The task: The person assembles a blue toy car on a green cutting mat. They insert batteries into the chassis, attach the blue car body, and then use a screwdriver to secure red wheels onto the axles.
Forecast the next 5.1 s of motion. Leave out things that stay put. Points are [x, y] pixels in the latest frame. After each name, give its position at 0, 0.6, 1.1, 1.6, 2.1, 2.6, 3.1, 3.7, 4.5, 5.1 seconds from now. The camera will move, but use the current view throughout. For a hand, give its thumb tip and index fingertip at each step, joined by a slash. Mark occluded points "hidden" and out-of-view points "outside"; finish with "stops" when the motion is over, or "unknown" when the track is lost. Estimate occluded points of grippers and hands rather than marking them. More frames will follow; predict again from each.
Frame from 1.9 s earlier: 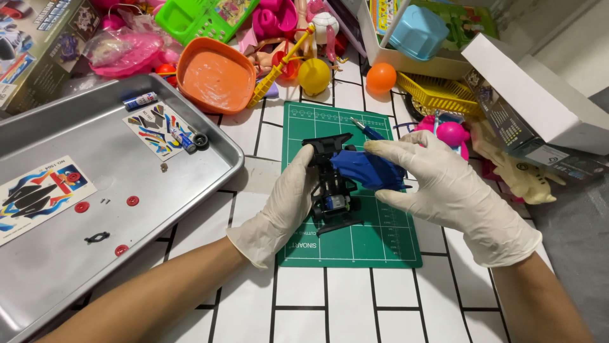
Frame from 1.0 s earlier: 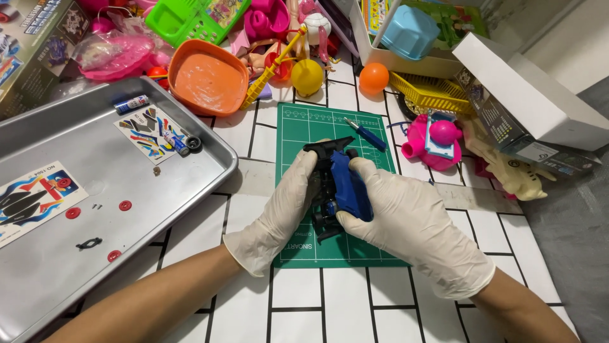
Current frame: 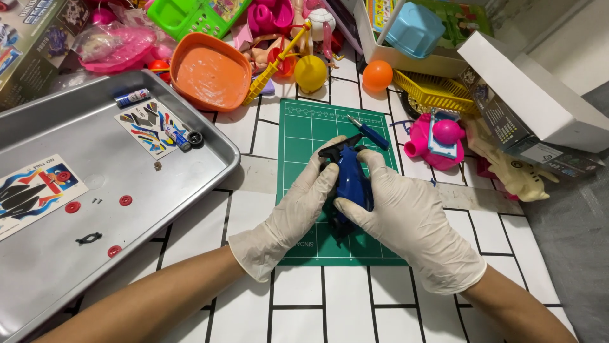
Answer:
black toy car chassis: [341, 189] [341, 187] [344, 184] [342, 180] [342, 178] [340, 178] [337, 176] [334, 172] [336, 173] [335, 165]
blue toy car body: [351, 184] [350, 181] [350, 178] [346, 177] [344, 174] [343, 175] [340, 172] [336, 169] [337, 170] [337, 165]
left hand: [333, 166]/[346, 138] [333, 164]/[347, 137] [345, 171]/[350, 174] [334, 160]/[337, 169] [346, 164]/[353, 163] [343, 161]/[351, 165] [335, 160]/[348, 154] [328, 151]/[342, 142] [335, 162]/[342, 151] [332, 160]/[340, 152]
right hand: [339, 204]/[364, 154] [336, 199]/[362, 151] [334, 191]/[364, 164] [381, 228]/[359, 180] [364, 218]/[354, 179] [362, 218]/[354, 175] [345, 206]/[345, 163] [339, 198]/[342, 161] [341, 207]/[342, 164] [344, 199]/[346, 165]

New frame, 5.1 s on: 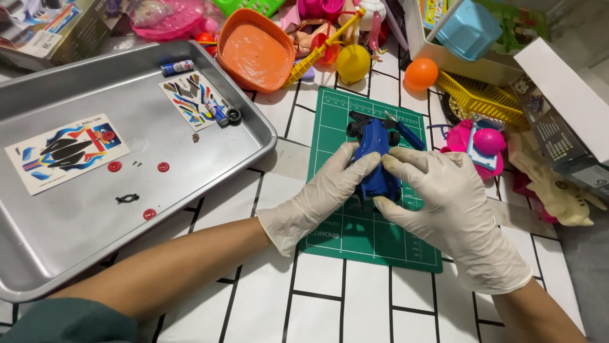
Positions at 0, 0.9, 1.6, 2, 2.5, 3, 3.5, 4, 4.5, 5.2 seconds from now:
left hand: [374, 154]/[378, 147] [361, 139]/[373, 117] [362, 144]/[361, 130] [364, 148]/[379, 131] [362, 145]/[378, 126] [359, 144]/[375, 129] [360, 141]/[376, 127] [374, 153]/[377, 149] [369, 145]/[375, 155] [375, 151]/[378, 149]
right hand: [376, 196]/[385, 161] [404, 193]/[396, 149] [387, 199]/[392, 151] [382, 197]/[390, 153] [375, 184]/[387, 148] [373, 184]/[385, 152] [376, 189]/[385, 153] [381, 204]/[383, 159] [401, 193]/[401, 182] [391, 200]/[397, 168]

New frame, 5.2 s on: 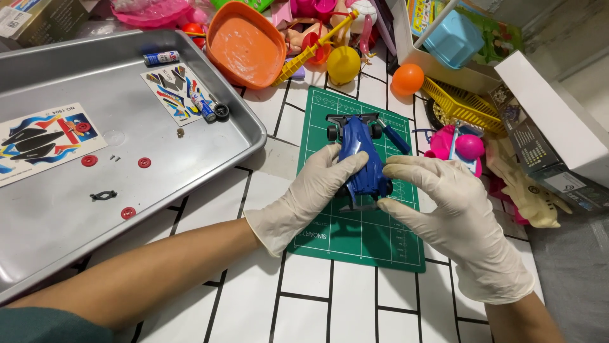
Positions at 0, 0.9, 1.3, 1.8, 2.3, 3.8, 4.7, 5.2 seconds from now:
black toy car chassis: [359, 161] [372, 176] [375, 176] [377, 174] [382, 177] [367, 180] [367, 175] [367, 171]
blue toy car body: [361, 157] [381, 179] [385, 180] [387, 180] [393, 185] [370, 175] [369, 171] [367, 168]
left hand: [365, 153]/[367, 151] [388, 197]/[383, 147] [378, 187]/[388, 146] [383, 188]/[390, 145] [386, 192]/[394, 146] [369, 158]/[371, 166] [375, 165]/[375, 160] [371, 162]/[373, 155]
right hand: [379, 201]/[386, 170] [375, 202]/[402, 171] [373, 206]/[400, 174] [364, 216]/[403, 169] [376, 206]/[410, 172] [376, 223]/[382, 176] [368, 208]/[380, 176] [400, 201]/[419, 153]

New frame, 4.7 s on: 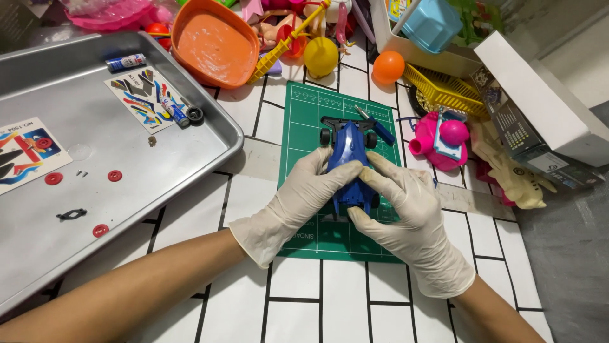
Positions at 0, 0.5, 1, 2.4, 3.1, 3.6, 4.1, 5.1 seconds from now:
black toy car chassis: [348, 170] [348, 166] [345, 155] [333, 149] [332, 147] [331, 143] [327, 141] [326, 139]
blue toy car body: [350, 166] [347, 162] [346, 152] [336, 146] [334, 145] [333, 141] [329, 140] [329, 137]
small black plastic clip: [71, 214] [71, 214] [71, 214] [370, 177] [363, 173] hidden hidden hidden
left hand: [354, 159]/[356, 154] [350, 157]/[354, 148] [350, 154]/[341, 137] [349, 138]/[336, 133] [346, 138]/[331, 132] [346, 138]/[331, 131] [344, 138]/[322, 127] [346, 136]/[321, 124]
right hand: [352, 204]/[361, 170] [381, 196]/[397, 144] [153, 223]/[153, 216] [376, 181]/[376, 181] [371, 174]/[370, 174] [364, 170]/[365, 171] [361, 165]/[366, 163] [362, 160]/[370, 160]

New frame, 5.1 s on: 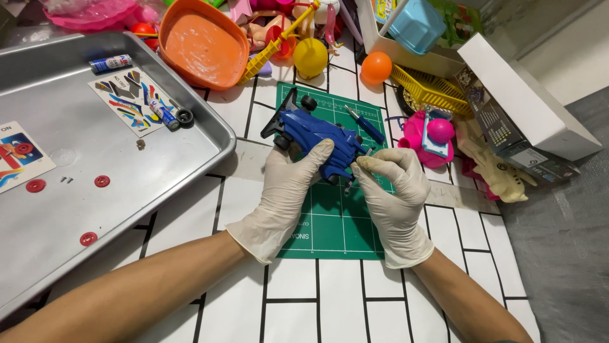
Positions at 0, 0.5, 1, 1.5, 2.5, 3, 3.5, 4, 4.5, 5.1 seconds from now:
black toy car chassis: [318, 140] [319, 140] [319, 141] [317, 141] [316, 143] [316, 143] [328, 147] [343, 166] [341, 164] [339, 163]
blue toy car body: [321, 138] [322, 139] [320, 139] [319, 139] [318, 140] [318, 140] [330, 145] [345, 163] [342, 160] [341, 160]
left hand: [338, 137]/[312, 125] [342, 139]/[314, 126] [343, 140]/[312, 125] [346, 143]/[313, 126] [340, 139]/[311, 122] [341, 138]/[312, 123] [347, 143]/[326, 130] [362, 163]/[329, 134] [343, 158]/[324, 131] [341, 157]/[321, 130]
right hand: [354, 160]/[362, 160] [353, 160]/[361, 155] [354, 163]/[357, 165] [353, 165]/[354, 160] [368, 161]/[371, 162] [353, 173]/[367, 157] [400, 154]/[400, 150] [366, 162]/[369, 149] [361, 161]/[363, 150] [356, 164]/[363, 153]

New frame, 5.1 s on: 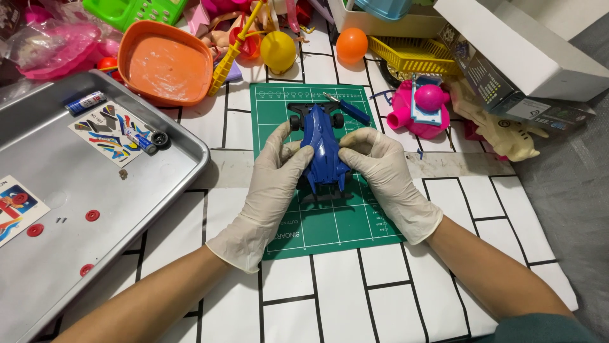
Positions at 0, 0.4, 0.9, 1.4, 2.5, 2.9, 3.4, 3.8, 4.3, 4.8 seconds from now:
small red wheel: [92, 215] [92, 215] [92, 215] [92, 215] [93, 213] [94, 213] [235, 199] [342, 189] [349, 193] [358, 195]
left hand: [312, 148]/[293, 123] [306, 154]/[279, 114] [308, 159]/[296, 120] [309, 160]/[309, 131] [165, 201]/[176, 179] [91, 221]/[96, 209] [223, 217]/[224, 206] [339, 192]/[339, 174] [343, 189]/[342, 171] [324, 187]/[334, 163]
right hand: [334, 150]/[340, 138] [331, 152]/[336, 138] [330, 155]/[330, 142] [331, 157]/[327, 148] [335, 160]/[329, 154] [337, 157]/[330, 152] [346, 159]/[345, 152] [342, 200]/[348, 184] [348, 189]/[348, 181] [355, 201]/[352, 187]

